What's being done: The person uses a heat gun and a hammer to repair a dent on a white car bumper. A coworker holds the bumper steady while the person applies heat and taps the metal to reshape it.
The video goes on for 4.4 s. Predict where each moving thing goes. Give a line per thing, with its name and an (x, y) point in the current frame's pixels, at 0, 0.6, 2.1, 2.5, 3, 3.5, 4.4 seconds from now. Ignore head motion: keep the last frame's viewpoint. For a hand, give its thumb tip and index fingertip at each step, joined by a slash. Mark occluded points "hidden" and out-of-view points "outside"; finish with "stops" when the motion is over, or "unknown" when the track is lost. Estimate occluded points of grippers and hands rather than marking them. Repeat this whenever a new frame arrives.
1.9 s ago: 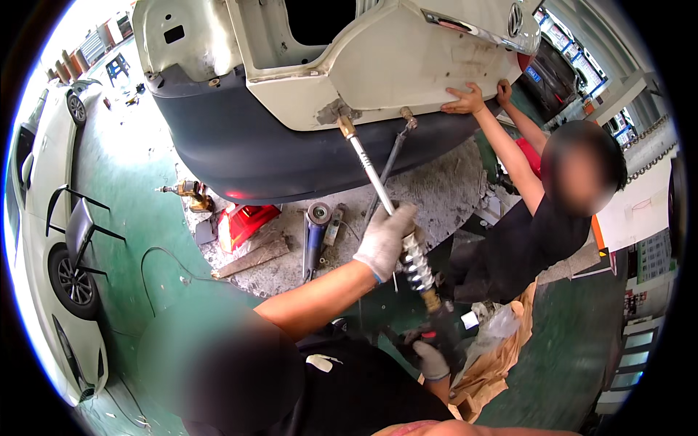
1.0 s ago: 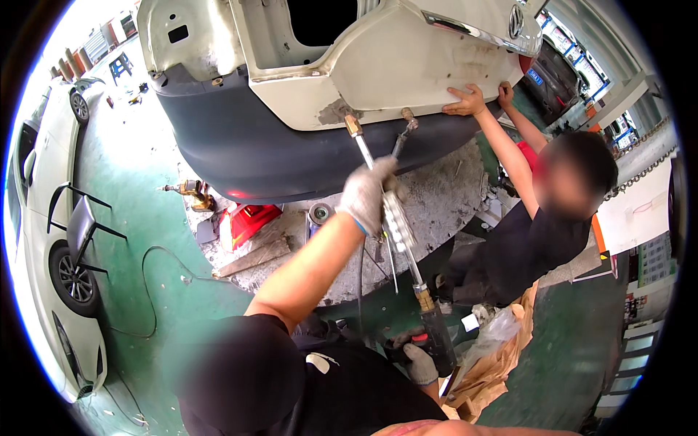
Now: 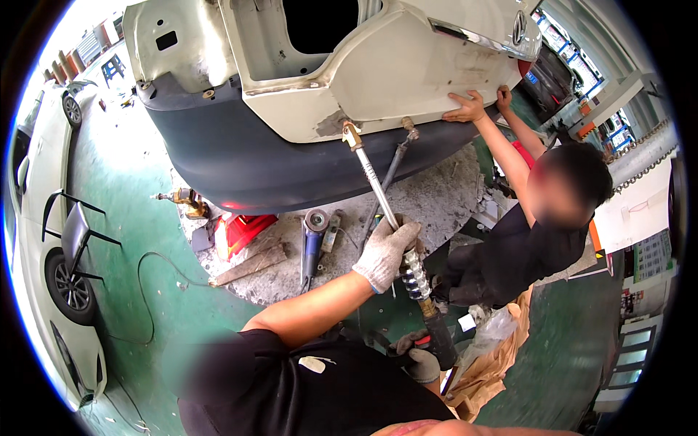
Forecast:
slide hammer dent puller: (407, 251) (398, 256) (401, 260) (396, 264) (403, 259) (397, 258) (407, 263)
left hand: (416, 225)/(412, 229) (391, 180)/(387, 202) (381, 157)/(382, 170) (388, 208)/(391, 239) (409, 224)/(403, 237) (398, 207)/(400, 225) (414, 233)/(409, 244)
right hand: (411, 353)/(414, 335) (396, 356)/(395, 349) (401, 356)/(403, 347) (418, 348)/(427, 337) (409, 357)/(410, 342) (399, 358)/(400, 349) (414, 362)/(412, 347)

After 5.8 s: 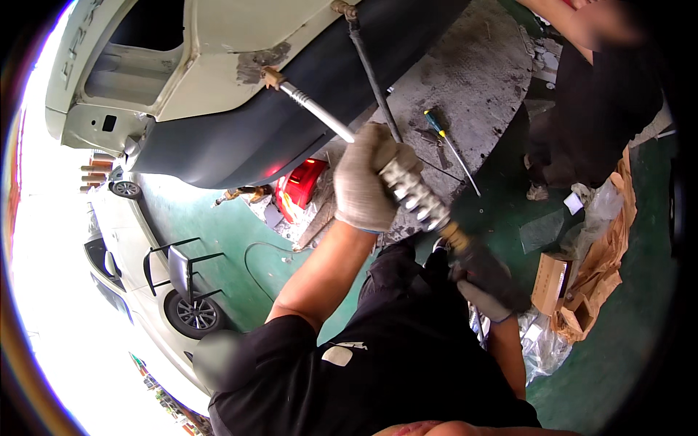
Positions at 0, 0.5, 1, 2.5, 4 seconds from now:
slide hammer dent puller: (395, 177) (391, 185) (399, 182) (409, 176) (414, 171)
right hand: (463, 288)/(465, 270) (453, 288)/(456, 266) (453, 291)/(452, 275) (457, 287)/(461, 265) (459, 287)/(460, 271)

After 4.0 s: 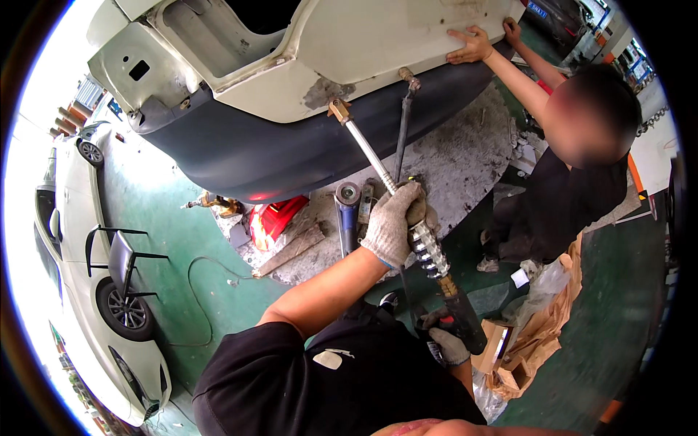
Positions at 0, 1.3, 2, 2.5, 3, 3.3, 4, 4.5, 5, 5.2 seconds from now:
slide hammer dent puller: (418, 229) (418, 231) (411, 230) (424, 224) (412, 232) (407, 235) (416, 229) (409, 229) (406, 236) (398, 247)
left hand: (414, 184)/(413, 204) (409, 187)/(412, 205) (400, 179)/(402, 201) (429, 197)/(425, 206) (404, 188)/(405, 208) (364, 140)/(374, 153) (415, 198)/(412, 207) (405, 195)/(402, 209) (391, 190)/(395, 212) (387, 193)/(384, 228)
right hand: (431, 331)/(432, 318) (432, 327)/(434, 313) (432, 321)/(437, 302) (447, 330)/(446, 311) (430, 325)/(431, 314) (425, 329)/(426, 321) (434, 329)/(436, 313) (428, 325)/(431, 313) (429, 328)/(433, 316) (438, 323)/(444, 312)

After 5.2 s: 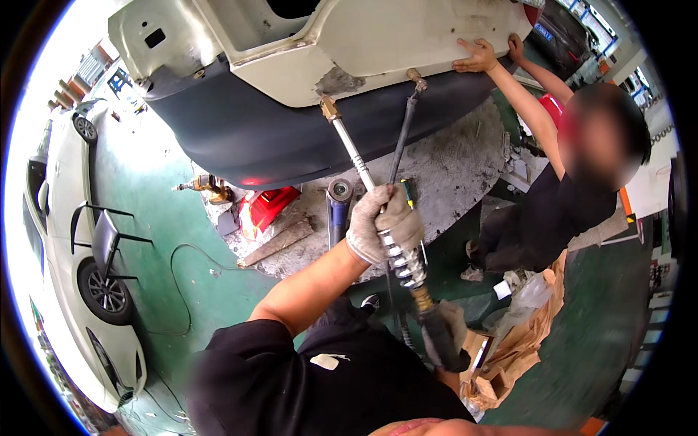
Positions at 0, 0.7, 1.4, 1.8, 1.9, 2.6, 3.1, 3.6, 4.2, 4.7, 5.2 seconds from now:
slide hammer dent puller: (394, 240) (406, 229) (395, 242) (413, 224) (405, 234) (415, 220) (406, 228) (400, 238) (403, 232) (403, 232) (397, 240)
left hand: (390, 183)/(384, 217) (411, 189)/(407, 205) (396, 180)/(390, 215) (410, 180)/(410, 205) (403, 177)/(403, 207) (420, 191)/(417, 200) (405, 178)/(406, 195) (396, 182)/(396, 210) (399, 183)/(403, 206) (396, 179)/(402, 202) (392, 186)/(393, 208)
right hand: (426, 321)/(433, 311) (412, 331)/(414, 320) (422, 323)/(432, 314) (421, 326)/(426, 312) (419, 322)/(426, 310) (430, 332)/(431, 315) (417, 330)/(423, 319) (419, 329)/(426, 317) (422, 325)/(428, 313) (415, 331)/(419, 317) (411, 331)/(417, 318)

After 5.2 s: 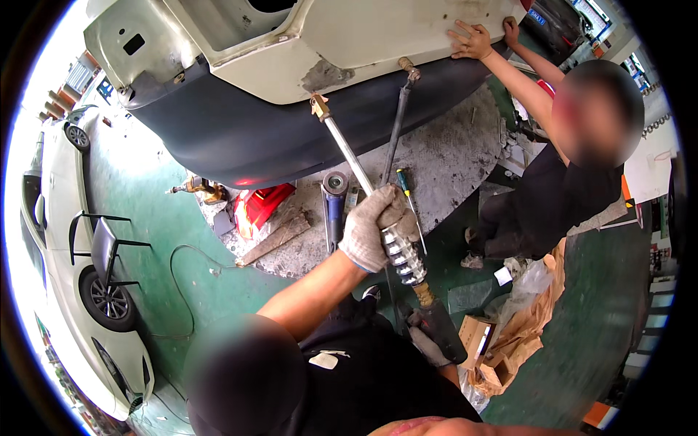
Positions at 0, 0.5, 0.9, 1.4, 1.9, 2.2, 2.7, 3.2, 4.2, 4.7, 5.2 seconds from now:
slide hammer dent puller: (394, 237) (411, 217) (410, 221) (407, 226) (424, 219) (414, 219) (414, 225) (408, 232) (426, 225) (420, 233) (432, 216)
left hand: (386, 184)/(389, 206) (419, 187)/(415, 194) (412, 180)/(407, 200) (394, 158)/(397, 174) (424, 182)/(421, 189) (419, 178)/(415, 194) (396, 136)/(401, 151) (417, 177)/(415, 200) (414, 151)/(417, 164) (414, 163)/(416, 195) (432, 170)/(431, 181)
right hand: (412, 327)/(418, 313) (429, 331)/(428, 310) (417, 327)/(420, 313) (411, 329)/(416, 315) (434, 328)/(434, 308) (422, 323)/(426, 309) (417, 325)/(422, 312) (436, 314)/(445, 306) (432, 329)/(442, 314) (450, 318)/(461, 310) (434, 325)/(442, 306)

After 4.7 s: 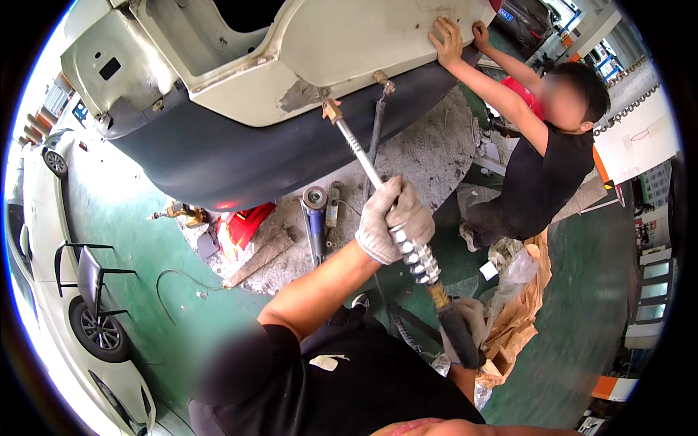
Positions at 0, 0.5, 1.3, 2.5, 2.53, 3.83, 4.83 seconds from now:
slide hammer dent puller: (405, 240) (414, 222) (417, 223) (418, 220) (418, 220) (405, 229) (422, 219)
left hand: (393, 174)/(398, 206) (411, 179)/(411, 189) (397, 154)/(403, 174) (411, 174)/(415, 189) (411, 174)/(415, 190) (387, 165)/(398, 198) (412, 172)/(414, 196)
right hand: (442, 317)/(453, 308) (428, 326)/(433, 307) (442, 317)/(448, 304) (435, 325)/(440, 310) (436, 325)/(440, 310) (435, 317)/(444, 303) (441, 332)/(444, 310)

